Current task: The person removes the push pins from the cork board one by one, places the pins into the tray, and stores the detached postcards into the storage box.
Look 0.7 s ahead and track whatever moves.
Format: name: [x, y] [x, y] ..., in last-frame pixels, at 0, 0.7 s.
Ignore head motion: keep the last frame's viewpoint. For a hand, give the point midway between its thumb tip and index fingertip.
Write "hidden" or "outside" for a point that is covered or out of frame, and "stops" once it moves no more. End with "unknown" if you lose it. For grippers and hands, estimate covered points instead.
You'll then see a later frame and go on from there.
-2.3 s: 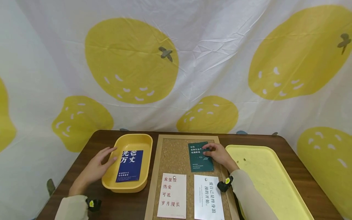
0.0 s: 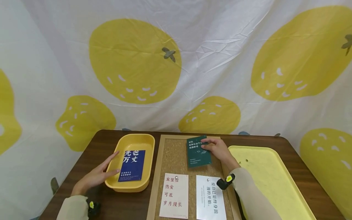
dark green postcard: [199, 152] [189, 147]
right hand: [202, 142] [193, 137]

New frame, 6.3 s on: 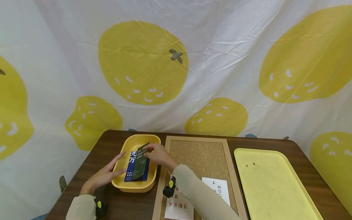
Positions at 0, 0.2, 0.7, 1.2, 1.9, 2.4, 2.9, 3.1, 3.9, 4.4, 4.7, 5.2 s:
right hand: [147, 150] [148, 150] [149, 149] [149, 151] [149, 152] [150, 152] [151, 152] [151, 151] [158, 146] [166, 146] [170, 149] [177, 157]

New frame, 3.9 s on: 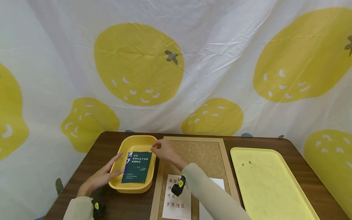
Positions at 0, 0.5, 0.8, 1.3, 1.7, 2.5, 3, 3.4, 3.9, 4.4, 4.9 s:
left hand: [128, 158] [128, 158] [129, 158] [129, 158] [128, 158] [128, 158] [129, 158] [128, 157] [128, 155] [135, 154] [150, 159]
right hand: [155, 146] [163, 146] [167, 149] [174, 157] [180, 168] [180, 178] stops

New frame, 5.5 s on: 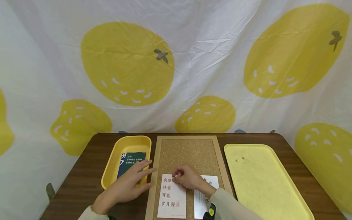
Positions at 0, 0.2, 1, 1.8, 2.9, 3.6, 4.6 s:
left hand: [157, 173] [161, 179] [171, 197] [178, 204] stops

